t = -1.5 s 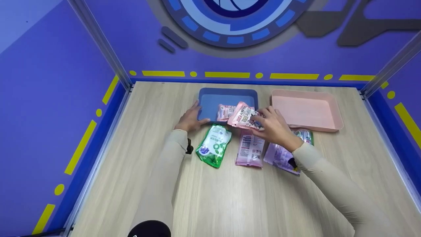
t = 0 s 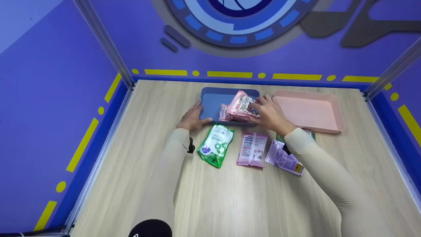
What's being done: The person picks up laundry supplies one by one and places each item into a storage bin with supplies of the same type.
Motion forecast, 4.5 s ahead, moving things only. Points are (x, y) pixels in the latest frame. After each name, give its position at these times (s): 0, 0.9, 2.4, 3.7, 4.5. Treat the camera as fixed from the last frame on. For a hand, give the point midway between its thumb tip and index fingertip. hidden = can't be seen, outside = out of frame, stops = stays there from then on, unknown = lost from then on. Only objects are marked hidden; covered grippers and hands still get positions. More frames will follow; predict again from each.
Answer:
pink printed laundry packet: (245, 106) (241, 103) (235, 103) stops
right hand: (250, 115) (245, 112) (237, 110) stops

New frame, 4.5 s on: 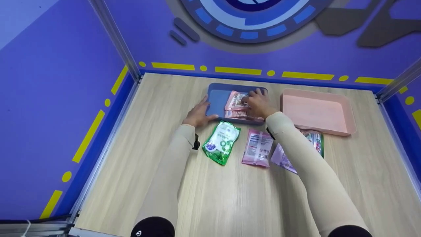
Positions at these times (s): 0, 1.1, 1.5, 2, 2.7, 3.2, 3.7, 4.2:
right hand: (245, 109) (243, 107) (243, 108) (242, 109) (239, 119) (238, 124) (236, 130) (234, 135)

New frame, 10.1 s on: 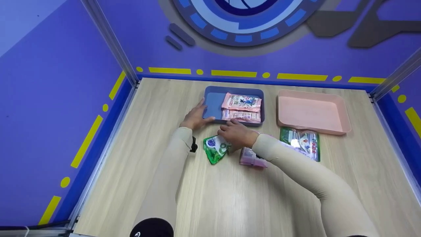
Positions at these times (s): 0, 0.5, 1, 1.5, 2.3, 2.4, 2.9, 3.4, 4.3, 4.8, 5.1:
green and white detergent pouch: (220, 144) (224, 142) (228, 141) (233, 140) (240, 138) (241, 138) (248, 136) (253, 135) (256, 130) (254, 124) (251, 119)
right hand: (227, 147) (227, 146) (231, 145) (234, 144) (243, 141) (245, 141) (252, 140) (257, 138) (260, 134) (258, 128) (255, 124)

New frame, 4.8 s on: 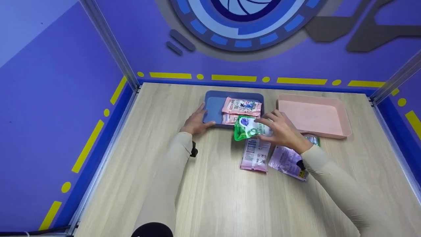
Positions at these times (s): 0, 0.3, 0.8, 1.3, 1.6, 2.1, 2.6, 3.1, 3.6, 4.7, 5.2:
green and white detergent pouch: (254, 128) (251, 123) (246, 118) (243, 115) (242, 114) (239, 111) (236, 110) (236, 108) (234, 106) stops
right hand: (258, 132) (255, 128) (250, 123) (247, 120) (246, 119) (241, 115) (240, 113) (239, 111) (235, 109) (232, 108) (231, 109)

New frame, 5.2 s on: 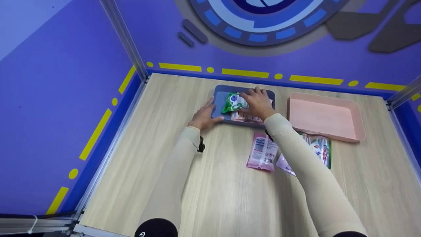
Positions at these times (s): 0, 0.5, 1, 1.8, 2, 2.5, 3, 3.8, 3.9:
right hand: (241, 106) (240, 107) (239, 107) (239, 109) (240, 110) (241, 111) (245, 115) (251, 127) (251, 129)

